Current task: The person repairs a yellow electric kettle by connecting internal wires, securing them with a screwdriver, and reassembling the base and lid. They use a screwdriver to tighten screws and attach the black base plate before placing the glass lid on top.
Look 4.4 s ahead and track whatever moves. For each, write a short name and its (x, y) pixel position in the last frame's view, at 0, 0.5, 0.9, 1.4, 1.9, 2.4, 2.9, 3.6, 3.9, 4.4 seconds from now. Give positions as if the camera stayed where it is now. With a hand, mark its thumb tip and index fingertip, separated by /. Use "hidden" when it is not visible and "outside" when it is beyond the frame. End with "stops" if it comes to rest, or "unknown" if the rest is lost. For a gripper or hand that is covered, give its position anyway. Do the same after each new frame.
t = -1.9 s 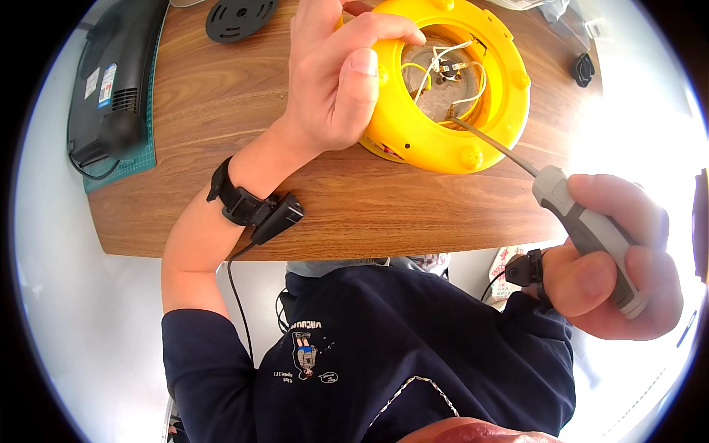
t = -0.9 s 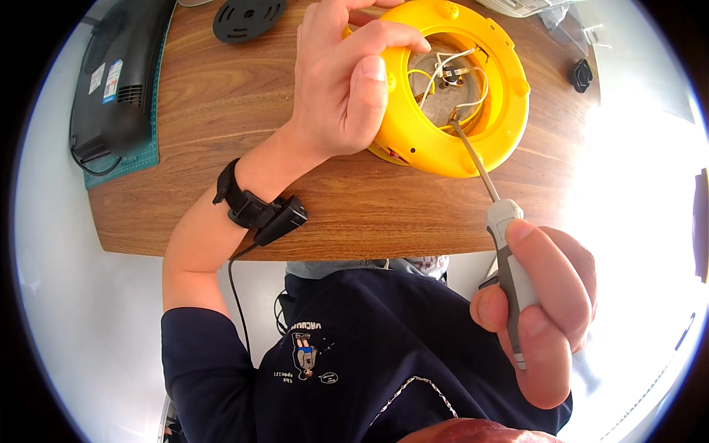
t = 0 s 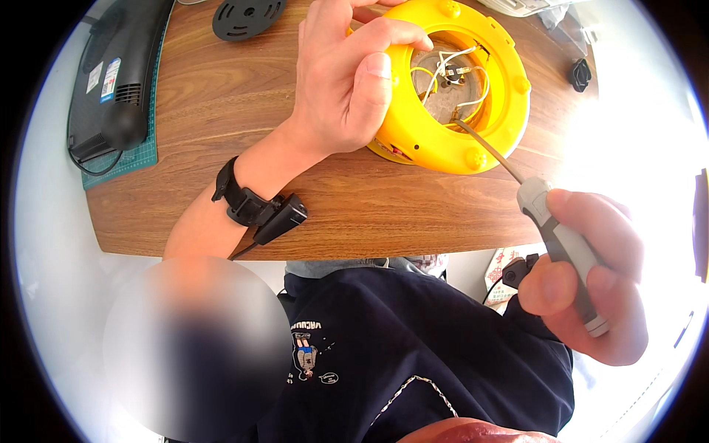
grey-handled screwdriver: (537, 203) (529, 214) (530, 215) (527, 218) (527, 217) (558, 200) (571, 183) (579, 169) (582, 149) (590, 151)
white and yellow wires with brass terminals: (472, 102) (472, 102) (472, 102) (472, 102) (472, 102) (472, 102) (480, 104) (474, 96) (458, 81) (479, 73)
left hand: (402, 57)/(418, 35) (400, 62)/(413, 36) (403, 64)/(416, 38) (399, 63)/(415, 37) (409, 63)/(422, 37) (387, 66)/(414, 42) (391, 63)/(411, 34) (432, 65)/(459, 49) (460, 80)/(496, 72) (491, 83)/(498, 69)
right hand: (542, 267)/(611, 270) (528, 281)/(586, 299) (539, 283)/(591, 296) (525, 281)/(585, 295) (511, 271)/(578, 283) (569, 277)/(621, 251) (606, 250)/(640, 218) (634, 220)/(647, 191) (640, 198)/(647, 170) (642, 205)/(632, 168)

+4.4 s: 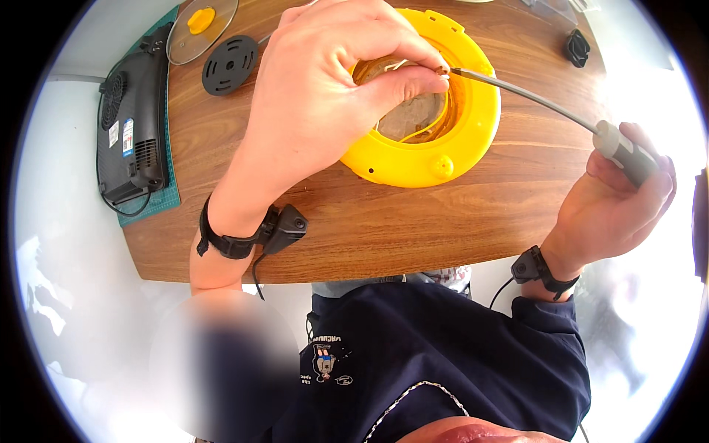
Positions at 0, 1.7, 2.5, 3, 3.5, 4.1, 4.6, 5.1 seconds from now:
grey-handled screwdriver: (589, 128) (603, 197) (537, 178) (517, 180) (475, 211) (483, 219) (470, 203) (476, 211)
white and yellow wires with brass terminals: (444, 73) (455, 87) stops
left hand: (437, 82)/(438, 65) (386, 165)/(379, 60) (427, 193)/(369, 87) (432, 190)/(377, 99) (436, 200)/(375, 99) (437, 195)/(374, 107) (434, 186)/(372, 107) (439, 190)/(376, 104)
right hand: (661, 182)/(642, 137) (661, 278)/(683, 242) (600, 244)/(642, 211) (581, 251)/(623, 211) (490, 301)/(576, 300) (496, 308)/(562, 305) (467, 288)/(554, 282) (484, 305)/(570, 304)

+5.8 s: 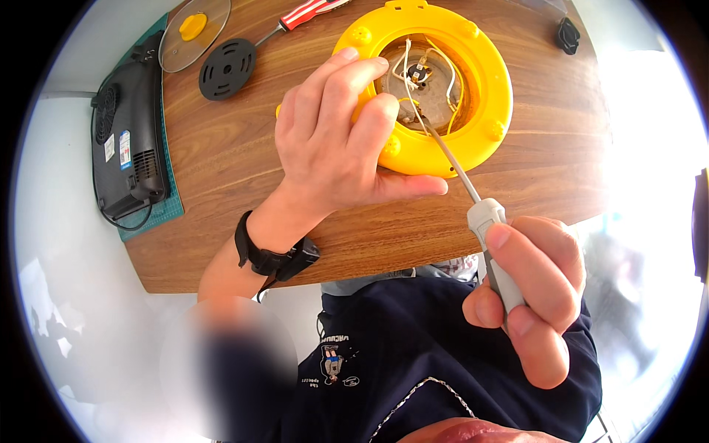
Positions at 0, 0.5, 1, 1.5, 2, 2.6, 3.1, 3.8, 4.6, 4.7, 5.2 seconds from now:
grey-handled screwdriver: (485, 217) (486, 217) (511, 193) (521, 181) (524, 177) (524, 179) (511, 187) (538, 149) (527, 170) (528, 165) (502, 198)
left hand: (449, 187)/(382, 103) (447, 187)/(381, 104) (445, 178)/(380, 99) (445, 178)/(381, 99) (442, 178)/(377, 100) (444, 177)/(379, 103) (441, 177)/(375, 101) (440, 172)/(372, 98) (441, 168)/(378, 95) stops
right hand: (482, 288)/(524, 323) (478, 291)/(524, 320) (525, 278)/(602, 259) (553, 269)/(614, 231) (554, 265)/(616, 225) (537, 286)/(619, 242) (517, 274)/(575, 262) (581, 209)/(600, 179) (560, 261)/(596, 192) (567, 258)/(600, 185) (494, 298)/(559, 246)

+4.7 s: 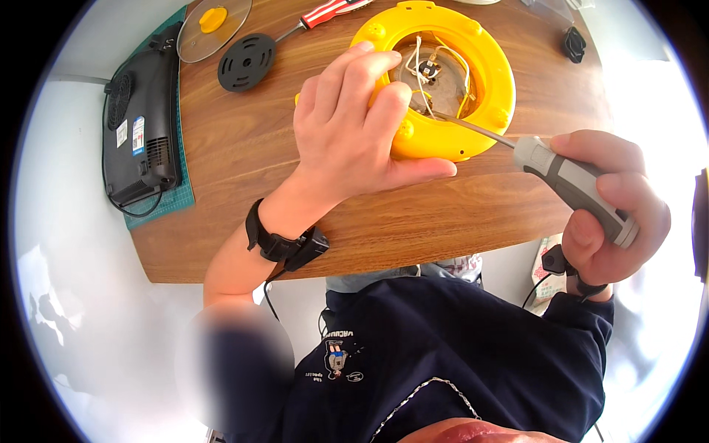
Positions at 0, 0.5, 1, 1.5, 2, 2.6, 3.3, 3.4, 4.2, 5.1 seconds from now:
grey-handled screwdriver: (533, 156) (509, 185) (507, 181) (522, 168) (498, 181) (485, 200) (536, 165) (538, 161) (555, 137) (549, 125)
left hand: (453, 164)/(396, 93) (452, 163)/(393, 93) (453, 167)/(393, 97) (456, 166)/(397, 97) (453, 164)/(393, 97) (455, 172)/(392, 98) (453, 169)/(391, 99) (453, 169)/(393, 99) (430, 178)/(380, 94) (403, 101)/(388, 78)
right hand: (570, 241)/(597, 173) (503, 279)/(563, 229) (506, 277)/(570, 224) (534, 243)/(584, 195) (473, 269)/(546, 240) (469, 278)/(512, 286) (549, 242)/(600, 223) (556, 240)/(606, 218) (612, 190)/(631, 147) (614, 164)/(624, 123)

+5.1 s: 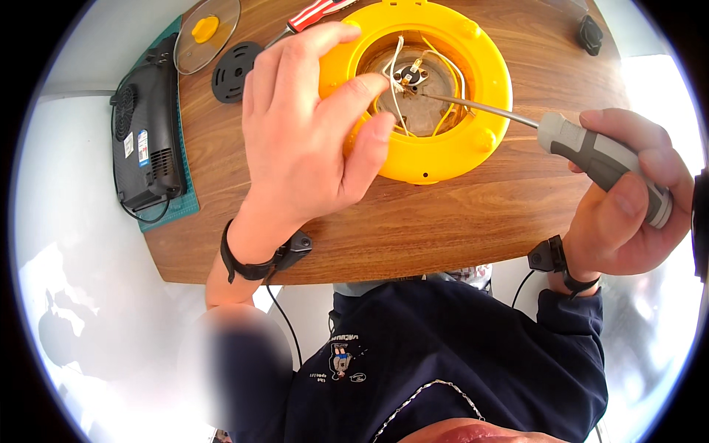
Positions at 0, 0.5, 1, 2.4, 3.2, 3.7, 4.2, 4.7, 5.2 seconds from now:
grey-handled screwdriver: (557, 133) (587, 116) (583, 105) (509, 95) (519, 115) hidden hidden hidden hidden
white and yellow wires with brass terminals: (455, 84) (455, 84) (455, 84) (450, 69) (448, 103) (453, 109) (446, 117) (443, 116) (443, 112)
left hand: (382, 111)/(370, 83) (386, 77)/(376, 72) (419, 62)/(410, 58) (418, 65)/(429, 48) (428, 106)/(426, 66) (426, 117)/(435, 98) (413, 125)/(421, 109) (412, 116)/(412, 104) (417, 112)/(415, 103)
right hand: (634, 189)/(648, 135) (662, 166)/(657, 122) (614, 134)/(617, 126) (510, 115)/(520, 84) (461, 101)/(462, 88) (462, 106)/(470, 99) (451, 117)/(464, 104) (442, 125)/(456, 105) (445, 121)/(460, 105)

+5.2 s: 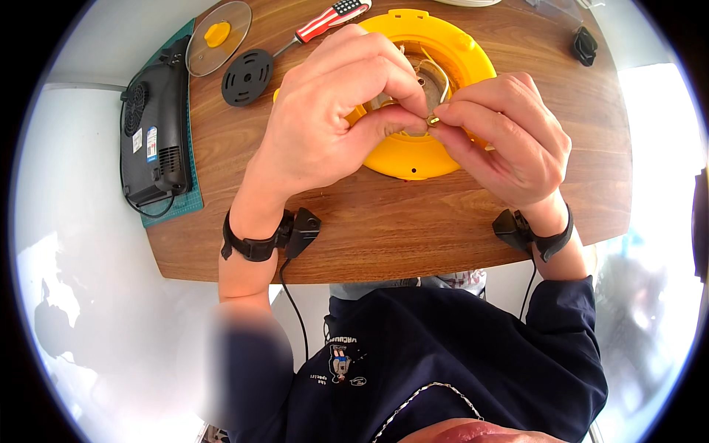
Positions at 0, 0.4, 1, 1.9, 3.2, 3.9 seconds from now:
white and yellow wires with brass terminals: (433, 119) (434, 117) (438, 110) (443, 91) (432, 90) (434, 80)
left hand: (410, 119)/(407, 110) (414, 119)/(409, 108) (407, 106)/(418, 99) (407, 99)/(413, 99) (401, 94)/(401, 97) (413, 92)/(408, 89)
right hand: (436, 128)/(448, 112) (438, 121)/(449, 110) (449, 111)/(455, 102) (453, 102)/(456, 98) (445, 89)/(447, 81) (446, 92)/(447, 76)

